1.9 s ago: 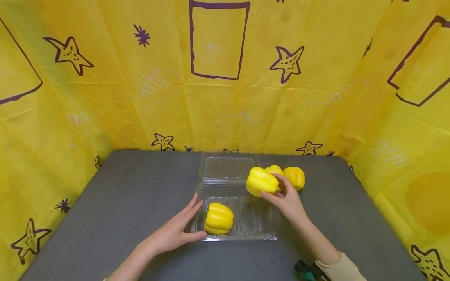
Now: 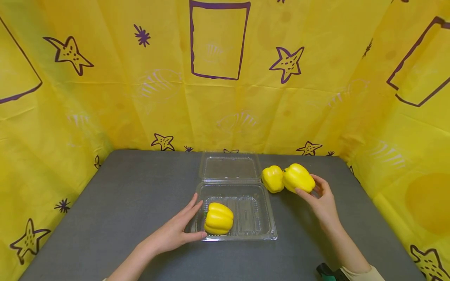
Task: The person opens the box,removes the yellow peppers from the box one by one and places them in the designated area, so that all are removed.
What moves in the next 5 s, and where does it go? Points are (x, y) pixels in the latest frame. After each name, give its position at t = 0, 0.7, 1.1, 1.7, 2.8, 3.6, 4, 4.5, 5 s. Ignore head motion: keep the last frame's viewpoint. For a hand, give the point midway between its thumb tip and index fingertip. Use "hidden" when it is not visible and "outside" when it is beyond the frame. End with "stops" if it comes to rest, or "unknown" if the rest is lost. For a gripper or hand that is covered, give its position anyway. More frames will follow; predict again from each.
yellow bell pepper: (299, 179) (311, 178) (316, 177) (320, 177) (318, 178) stops
right hand: (304, 182) (316, 182) (321, 181) (326, 181) (323, 182) stops

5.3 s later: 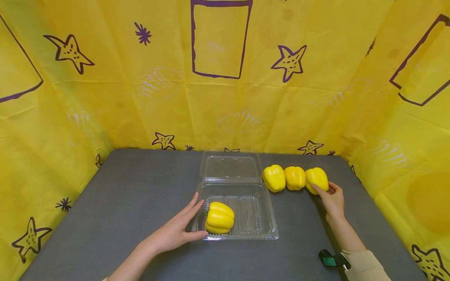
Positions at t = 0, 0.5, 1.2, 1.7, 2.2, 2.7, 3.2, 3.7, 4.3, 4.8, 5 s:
right hand: (323, 184) (325, 182) (317, 177) (304, 178) (293, 178) (280, 181) (268, 186) (257, 191) (246, 198) (238, 203) (236, 206)

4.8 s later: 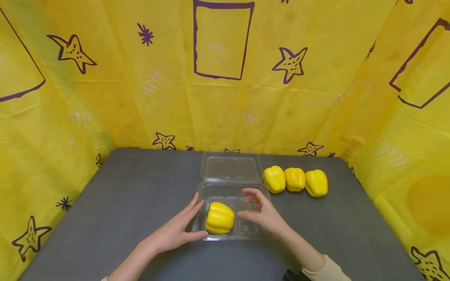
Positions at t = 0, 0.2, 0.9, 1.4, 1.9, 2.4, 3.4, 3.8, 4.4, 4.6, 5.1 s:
right hand: (238, 204) (236, 206) (227, 214) (222, 216) (219, 218) (218, 219) (218, 220) (218, 220) (219, 220) (219, 219) (221, 216)

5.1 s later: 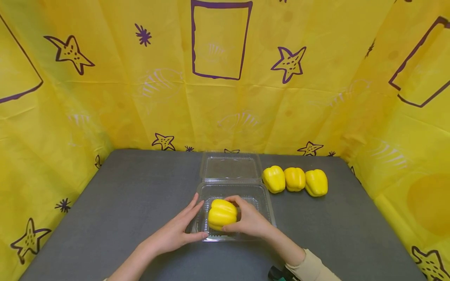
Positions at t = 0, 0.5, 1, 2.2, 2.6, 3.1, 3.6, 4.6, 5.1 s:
yellow bell pepper: (223, 215) (227, 210) (237, 205) (269, 193) (278, 192) (287, 190) (296, 191) (316, 189) (328, 187)
right hand: (220, 216) (226, 211) (236, 206) (269, 194) (280, 192) (290, 190) (299, 190) (320, 189) (331, 189)

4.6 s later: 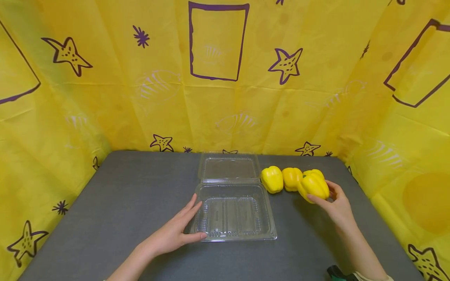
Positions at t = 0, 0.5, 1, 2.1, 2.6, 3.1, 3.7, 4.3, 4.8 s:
yellow bell pepper: (314, 188) (326, 186) (331, 185) (343, 184) (342, 185) (339, 186) stops
right hand: (317, 188) (328, 188) (334, 188) (347, 185) (346, 186) (344, 186) (341, 187) stops

